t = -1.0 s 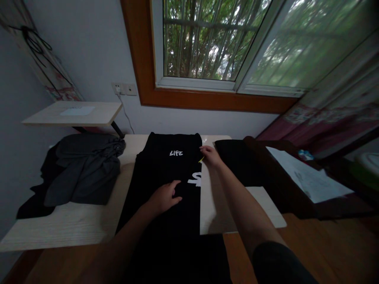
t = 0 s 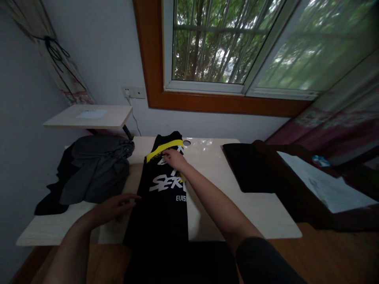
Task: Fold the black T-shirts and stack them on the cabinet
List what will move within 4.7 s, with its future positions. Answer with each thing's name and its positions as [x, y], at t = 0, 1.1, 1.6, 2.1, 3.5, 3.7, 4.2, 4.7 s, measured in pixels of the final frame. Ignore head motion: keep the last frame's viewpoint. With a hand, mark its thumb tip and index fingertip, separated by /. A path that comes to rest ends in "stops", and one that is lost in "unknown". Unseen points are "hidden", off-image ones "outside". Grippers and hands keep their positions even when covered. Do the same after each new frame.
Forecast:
black T-shirt with white and yellow print: [165, 189] [183, 203] [184, 205] stops
left hand: [136, 204]/[140, 198] [159, 234]/[168, 220] [161, 183]/[162, 177] [163, 197]/[164, 194] [174, 160]/[175, 158] [176, 160]/[176, 158] [174, 158]/[173, 155] [172, 157]/[171, 156]
right hand: [164, 156]/[162, 154] [204, 219]/[203, 214] [200, 181]/[199, 169] [207, 195]/[202, 187] [198, 162]/[198, 153] [198, 161]/[196, 158] [196, 151]/[194, 149] [196, 153]/[195, 148]

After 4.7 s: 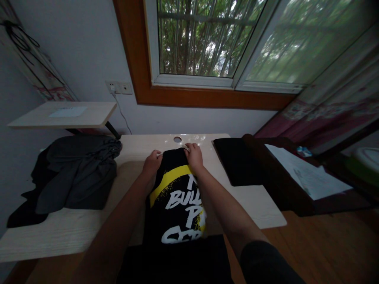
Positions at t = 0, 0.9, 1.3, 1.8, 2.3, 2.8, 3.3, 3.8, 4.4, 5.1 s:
left hand: [162, 155]/[162, 154] [157, 192]/[153, 173] [153, 194]/[152, 180] [149, 195]/[154, 182] [174, 173]/[176, 163] [172, 167]/[173, 157] [167, 163]/[165, 153] [163, 164]/[165, 156] [163, 167]/[164, 164] [164, 162]/[164, 153]
right hand: [187, 150]/[185, 145] [167, 158]/[161, 157] [165, 155]/[163, 153] [178, 149]/[175, 147] [181, 167]/[178, 158] [189, 158]/[188, 152] [189, 158]/[188, 157] [191, 158]/[187, 157] [186, 159]/[186, 157] [189, 153]/[187, 150]

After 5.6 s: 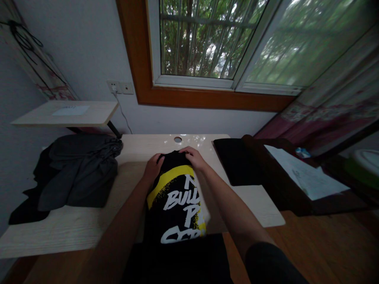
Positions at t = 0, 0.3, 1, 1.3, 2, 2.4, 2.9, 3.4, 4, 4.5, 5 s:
black T-shirt with white and yellow print: [175, 204] [175, 204] [175, 204] [175, 203] [175, 203] [175, 203] [169, 199] [167, 194] [168, 193] [168, 194] [171, 186]
left hand: [164, 157]/[166, 155] [163, 156]/[164, 155] [162, 153]/[163, 153] [161, 153]/[161, 152] [162, 158]/[158, 153] [161, 172]/[159, 160] [154, 163]/[151, 155] [154, 150]/[151, 146] [151, 170]/[146, 159] [146, 172]/[144, 163] [152, 159]/[149, 152]
right hand: [187, 156]/[180, 153] [183, 157]/[181, 154] [186, 150]/[183, 145] [178, 155]/[172, 152] [188, 162]/[185, 153] [190, 169]/[187, 166] [183, 158]/[179, 157] [180, 151]/[177, 146] [184, 167]/[181, 164] [188, 176]/[183, 176] [189, 162]/[186, 163]

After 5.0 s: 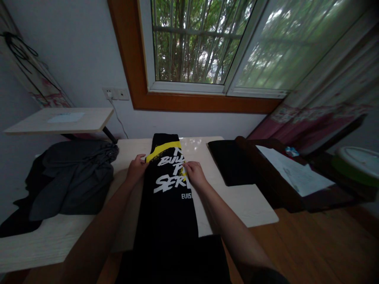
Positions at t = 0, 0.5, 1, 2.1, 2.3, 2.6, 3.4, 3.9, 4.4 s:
black T-shirt with white and yellow print: [168, 189] [169, 187] [169, 188] [167, 188] [168, 188] [169, 188] [168, 188] [170, 183] [169, 173]
left hand: [148, 163]/[146, 156] [148, 161]/[148, 160] [151, 172]/[150, 173] [152, 160]/[149, 155] [148, 156]/[146, 149] [148, 159]/[151, 150] [149, 172]/[152, 166] [151, 166]/[154, 160] [153, 157]/[155, 151]
right hand: [184, 164]/[182, 166] [184, 164]/[182, 158] [182, 178]/[180, 171] [181, 191]/[179, 178] [181, 191]/[179, 178] [182, 192]/[179, 180] [187, 183]/[185, 173] [187, 175]/[185, 168] [183, 167]/[183, 156]

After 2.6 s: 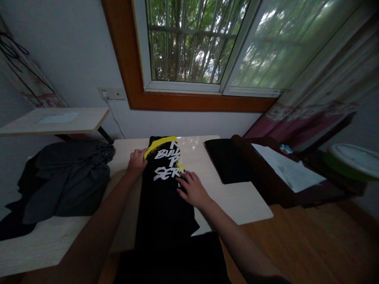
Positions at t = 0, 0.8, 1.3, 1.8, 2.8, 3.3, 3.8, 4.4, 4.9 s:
black T-shirt with white and yellow print: [166, 187] [166, 187] [167, 182] [166, 173] [166, 171] [164, 163] [163, 172] stops
left hand: [145, 159]/[148, 150] [146, 172]/[149, 166] [148, 166]/[151, 159] [150, 157]/[152, 150] [150, 172]/[153, 168] [149, 162]/[152, 159] [144, 177]/[147, 171] [143, 202]/[147, 193] [140, 201]/[144, 197]
right hand: [179, 191]/[176, 179] [184, 182]/[182, 172] [184, 174]/[181, 167] [180, 167]/[180, 156] [187, 179]/[181, 177] [182, 169]/[176, 164] [187, 190]/[182, 188] [188, 204]/[187, 203] [189, 196]/[187, 192]

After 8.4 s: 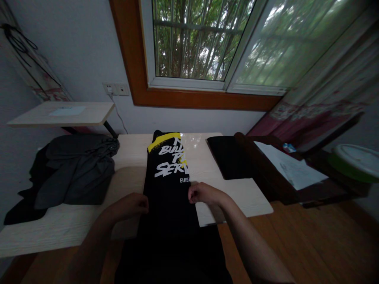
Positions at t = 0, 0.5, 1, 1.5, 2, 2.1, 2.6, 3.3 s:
left hand: [146, 212]/[147, 212] [147, 165]/[147, 166] [149, 163]/[149, 164] [145, 162]/[146, 162] [151, 160]/[155, 153] [150, 160]/[153, 153] [149, 164]/[147, 161] [147, 166]/[145, 167]
right hand: [192, 202]/[190, 202] [185, 175]/[184, 169] stops

